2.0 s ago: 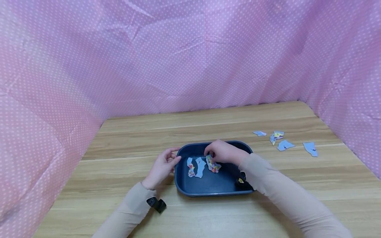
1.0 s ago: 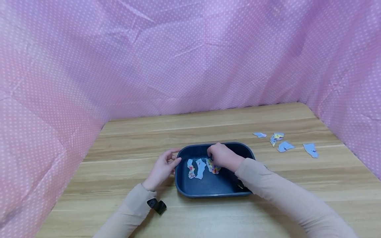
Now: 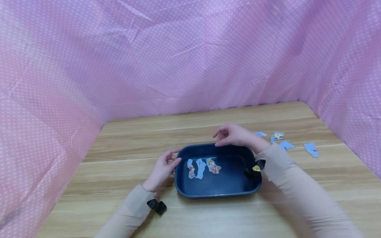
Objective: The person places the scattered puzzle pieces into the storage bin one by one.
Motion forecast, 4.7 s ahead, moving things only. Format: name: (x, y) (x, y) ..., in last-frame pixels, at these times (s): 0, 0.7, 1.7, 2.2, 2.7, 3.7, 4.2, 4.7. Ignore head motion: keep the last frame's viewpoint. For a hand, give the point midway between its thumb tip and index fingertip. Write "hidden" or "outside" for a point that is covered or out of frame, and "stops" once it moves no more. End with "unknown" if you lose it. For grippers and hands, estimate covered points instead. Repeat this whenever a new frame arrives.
tapered light blue puzzle piece: (311, 149) (311, 149) (310, 148) (309, 148) (309, 147) (280, 143) (258, 136) (237, 135)
right hand: (214, 143) (269, 133) (311, 150) (312, 151) (312, 150) (281, 141) (257, 133) (235, 133)

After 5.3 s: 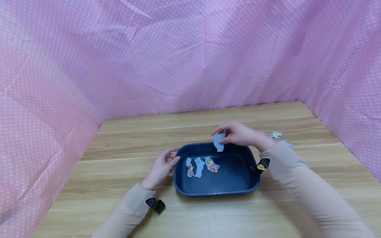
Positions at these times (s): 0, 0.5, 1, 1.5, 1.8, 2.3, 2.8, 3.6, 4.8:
tapered light blue puzzle piece: (219, 141) (211, 148) (219, 163) (225, 164) stops
right hand: (215, 139) (207, 145) (214, 161) (221, 164) (221, 162) (222, 160) (222, 160) (219, 152) (272, 138)

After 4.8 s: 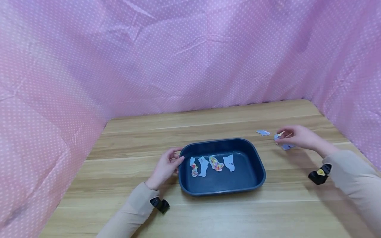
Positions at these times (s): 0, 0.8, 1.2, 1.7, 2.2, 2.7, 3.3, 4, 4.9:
broad light blue puzzle piece: (288, 146) (288, 146) (288, 143) (288, 142) (287, 142) (284, 141) (266, 126) (229, 126) (200, 145)
right hand: (277, 138) (291, 140) (288, 143) (287, 145) (286, 141) (286, 136) (268, 121) (228, 120) (196, 138)

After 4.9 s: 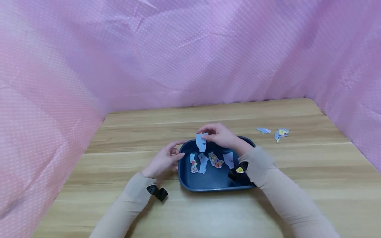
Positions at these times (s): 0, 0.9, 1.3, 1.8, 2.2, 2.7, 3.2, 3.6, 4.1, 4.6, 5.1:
broad light blue puzzle piece: (201, 142) (201, 162) (200, 169) (198, 176) (196, 178) (196, 179) (197, 180) (198, 181) (199, 182) (199, 182) (202, 181)
right hand: (197, 135) (194, 156) (194, 163) (193, 172) (192, 175) (191, 177) (191, 178) (192, 180) (193, 181) (194, 181) (196, 177)

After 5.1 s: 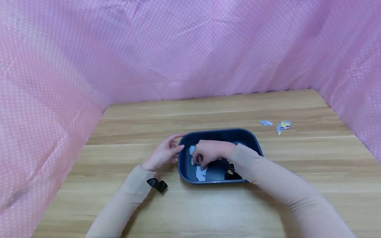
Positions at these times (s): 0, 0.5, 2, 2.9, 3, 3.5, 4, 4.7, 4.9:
right hand: (195, 170) (193, 169) (268, 126) (280, 123) (279, 125) (278, 128) (278, 128) (277, 126) (277, 123)

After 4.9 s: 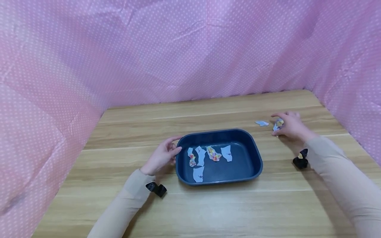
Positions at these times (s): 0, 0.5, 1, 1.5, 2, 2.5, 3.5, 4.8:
blue and yellow puzzle piece: (278, 125) (278, 134) (275, 136) (261, 130) (235, 136) (209, 145) (214, 169) (221, 176)
right hand: (274, 124) (278, 124) (273, 126) (260, 117) (232, 122) (207, 136) (206, 162) (212, 172)

